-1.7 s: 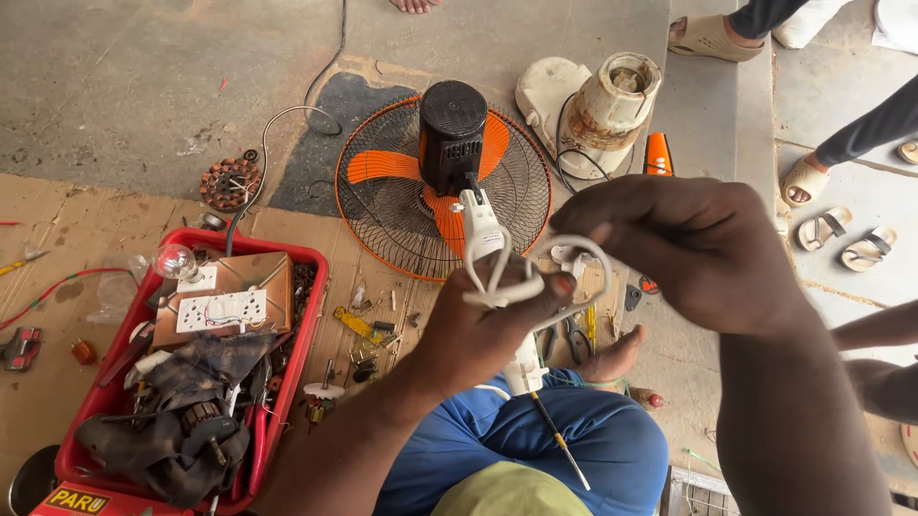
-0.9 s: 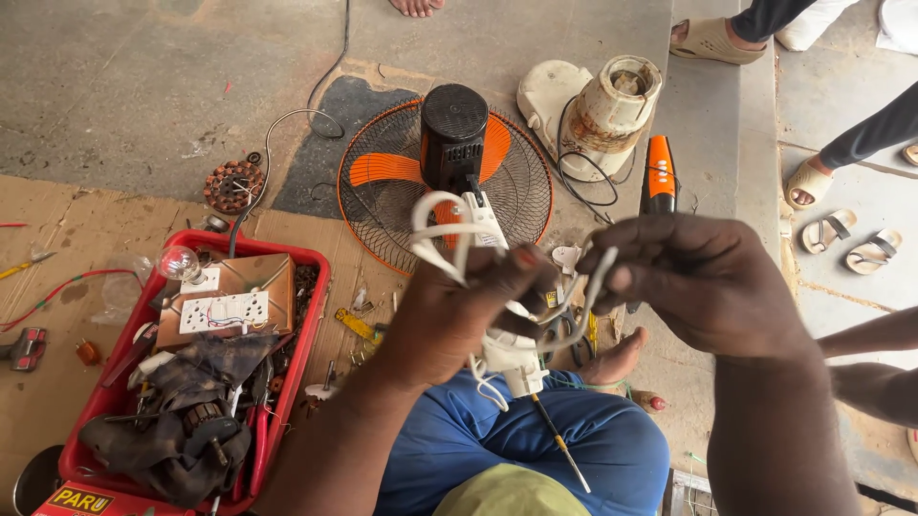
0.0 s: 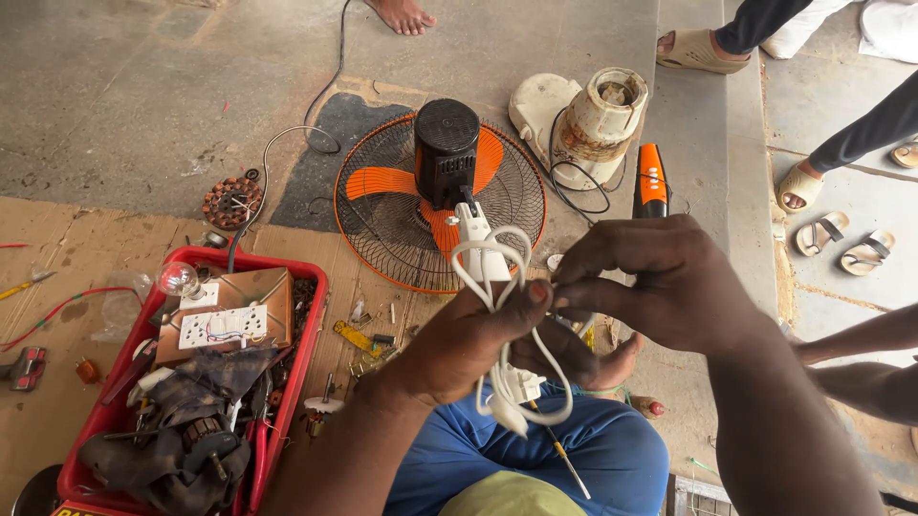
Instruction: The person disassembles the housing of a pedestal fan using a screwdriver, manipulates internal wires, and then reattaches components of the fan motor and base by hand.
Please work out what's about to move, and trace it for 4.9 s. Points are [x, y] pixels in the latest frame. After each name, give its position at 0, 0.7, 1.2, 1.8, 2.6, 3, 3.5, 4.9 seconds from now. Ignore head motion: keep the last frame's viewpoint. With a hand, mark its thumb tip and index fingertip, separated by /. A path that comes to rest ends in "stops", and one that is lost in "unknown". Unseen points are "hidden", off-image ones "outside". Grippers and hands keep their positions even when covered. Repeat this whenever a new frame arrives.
white power cord with plug: [502, 322] [514, 339] [484, 342] [500, 341] [478, 347] [503, 300] [522, 295] [545, 287]
left hand: [541, 292]/[577, 310] [578, 355]/[567, 375] [525, 341]/[523, 357] [524, 391]/[520, 394] [482, 391]/[462, 367] [521, 327]/[505, 312] [557, 332]/[548, 313] [597, 324]/[599, 311]
right hand: [574, 301]/[567, 287] [582, 321]/[567, 259] [546, 357]/[519, 262] [516, 300]/[509, 278] [510, 323]/[501, 312] [510, 312]/[503, 237] [619, 314]/[604, 285] [620, 273]/[578, 226]

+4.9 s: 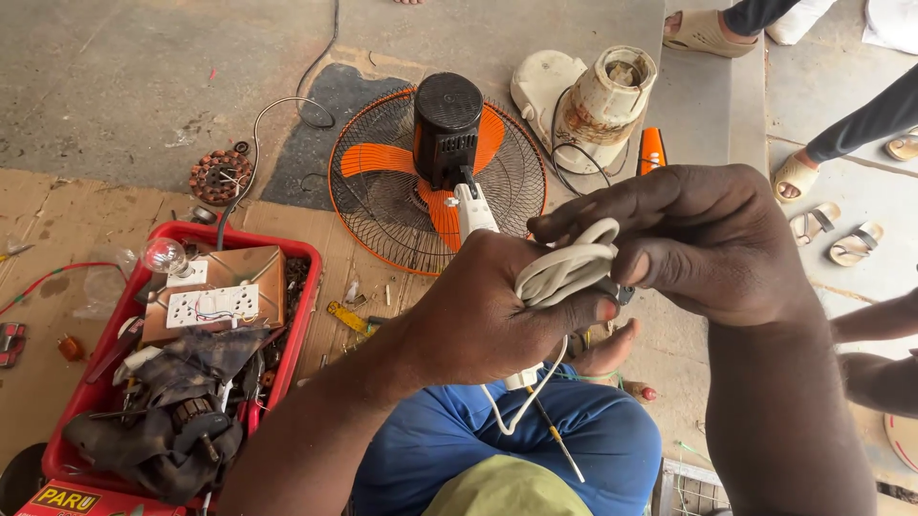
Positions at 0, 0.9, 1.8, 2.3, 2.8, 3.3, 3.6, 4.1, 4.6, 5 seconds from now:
white power cord with plug: [556, 280] [575, 326] [585, 355] [565, 305] [580, 280] [562, 288] [481, 211] [490, 278] [537, 327] [466, 308]
left hand: [609, 320]/[611, 306] [634, 398]/[625, 368] [651, 430]/[628, 392] [615, 339]/[607, 337] [611, 333]/[620, 285] [610, 321]/[605, 296] [533, 231]/[536, 236] [519, 293]/[510, 303] [575, 394]/[560, 382] [512, 341]/[516, 329]
right hand: [638, 267]/[594, 217] [636, 331]/[600, 315] [662, 370]/[627, 339] [623, 307]/[589, 259] [581, 316]/[560, 269] [683, 143]/[625, 199] [634, 221]/[604, 217] [558, 348]/[550, 333] [572, 286]/[578, 269] [537, 299]/[544, 277]

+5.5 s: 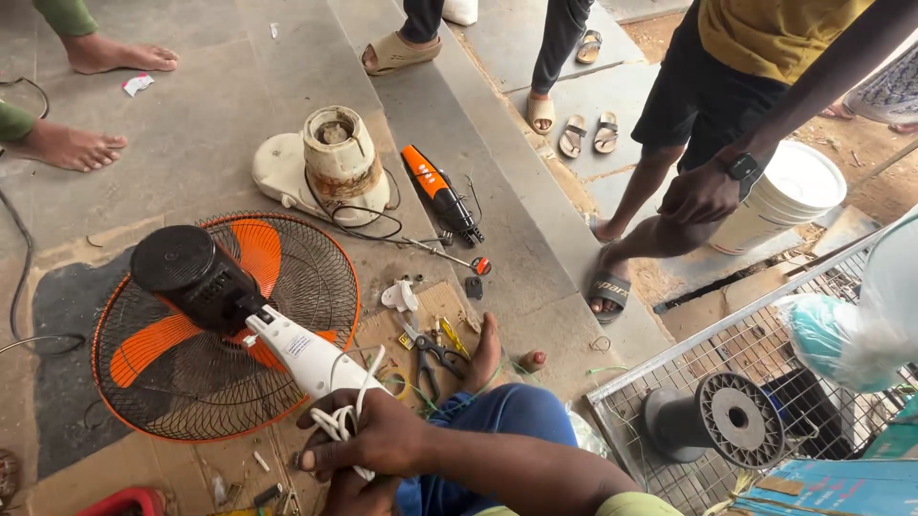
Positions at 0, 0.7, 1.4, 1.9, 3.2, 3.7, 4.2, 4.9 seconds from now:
white power cord with plug: [344, 423] [343, 420] [360, 451] [367, 473] [348, 433] [311, 470] [298, 437] [302, 419]
left hand: [408, 450]/[404, 430] [442, 487]/[429, 455] outside/[407, 476] outside/[411, 474] [397, 464]/[354, 434] [336, 456]/[337, 444] [345, 423]/[329, 397] [354, 380]/[341, 357]
right hand: [313, 461]/[309, 440] [303, 417]/[321, 443] [323, 415]/[324, 448] [341, 415]/[328, 427] [315, 428]/[321, 443] [367, 406]/[334, 354] [372, 411]/[362, 395] [353, 393]/[335, 377]

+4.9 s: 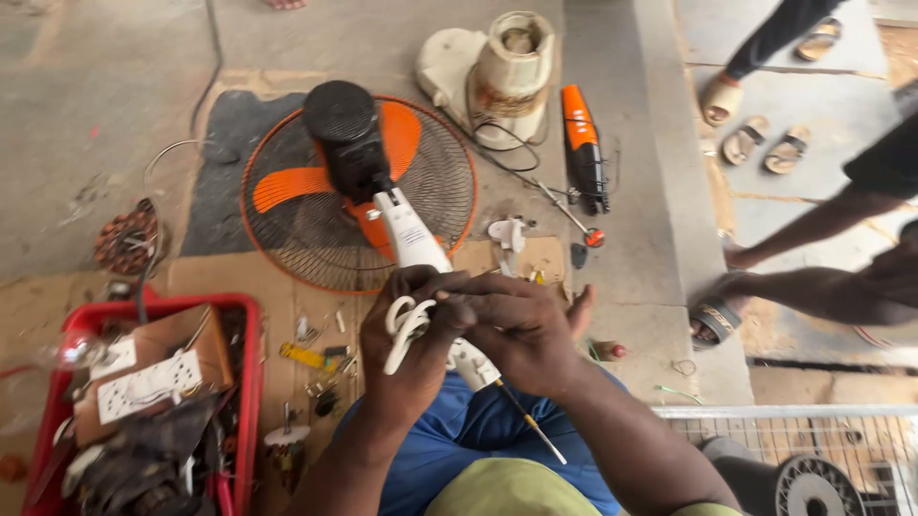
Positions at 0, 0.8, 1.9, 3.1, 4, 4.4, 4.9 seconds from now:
white power cord with plug: [409, 330] [420, 313] [399, 343] hidden [355, 362] [352, 332] [371, 306]
left hand: [472, 312]/[460, 284] [461, 282]/[462, 276] [442, 340]/[437, 329] [444, 338]/[433, 328] [364, 299]/[387, 315] [342, 265]/[360, 307] [330, 224]/[362, 281]
right hand: [459, 323]/[449, 302] [470, 327]/[457, 317] [401, 378]/[387, 330] [395, 364]/[385, 348] [410, 432]/[386, 319] [388, 370]/[386, 360] [476, 336]/[454, 306]

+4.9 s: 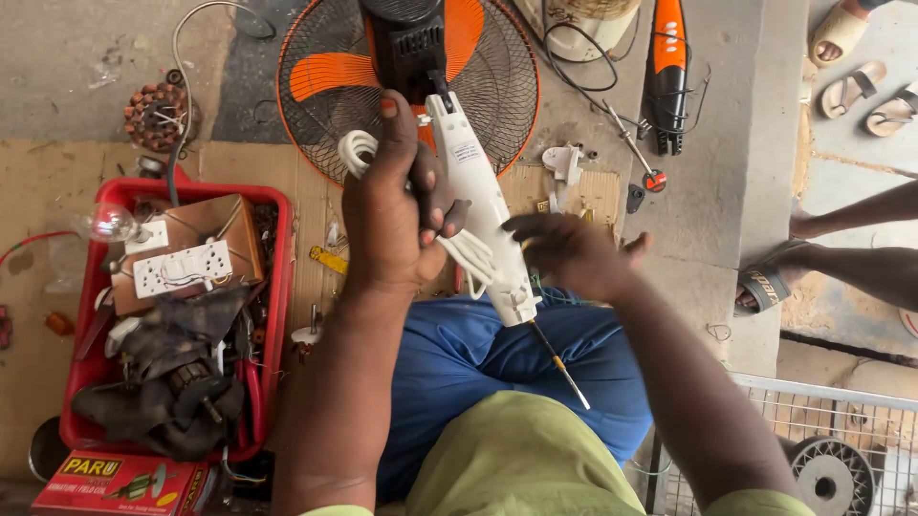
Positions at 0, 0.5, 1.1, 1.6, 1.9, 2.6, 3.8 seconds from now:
white power cord with plug: [423, 215] [469, 294] [471, 303] [500, 318] [517, 290] [596, 258] [561, 241]
left hand: [386, 105]/[415, 184] [504, 204]/[493, 251] [485, 222]/[486, 266] [468, 222]/[478, 246] [454, 238]/[461, 248] [498, 278]/[505, 274] [535, 290]/[514, 231]
right hand: [523, 261]/[503, 225] [513, 280]/[506, 269] [542, 247]/[533, 255] [553, 273]/[540, 256] [536, 330]/[544, 283] [583, 227]/[574, 255] [551, 202]/[542, 217]

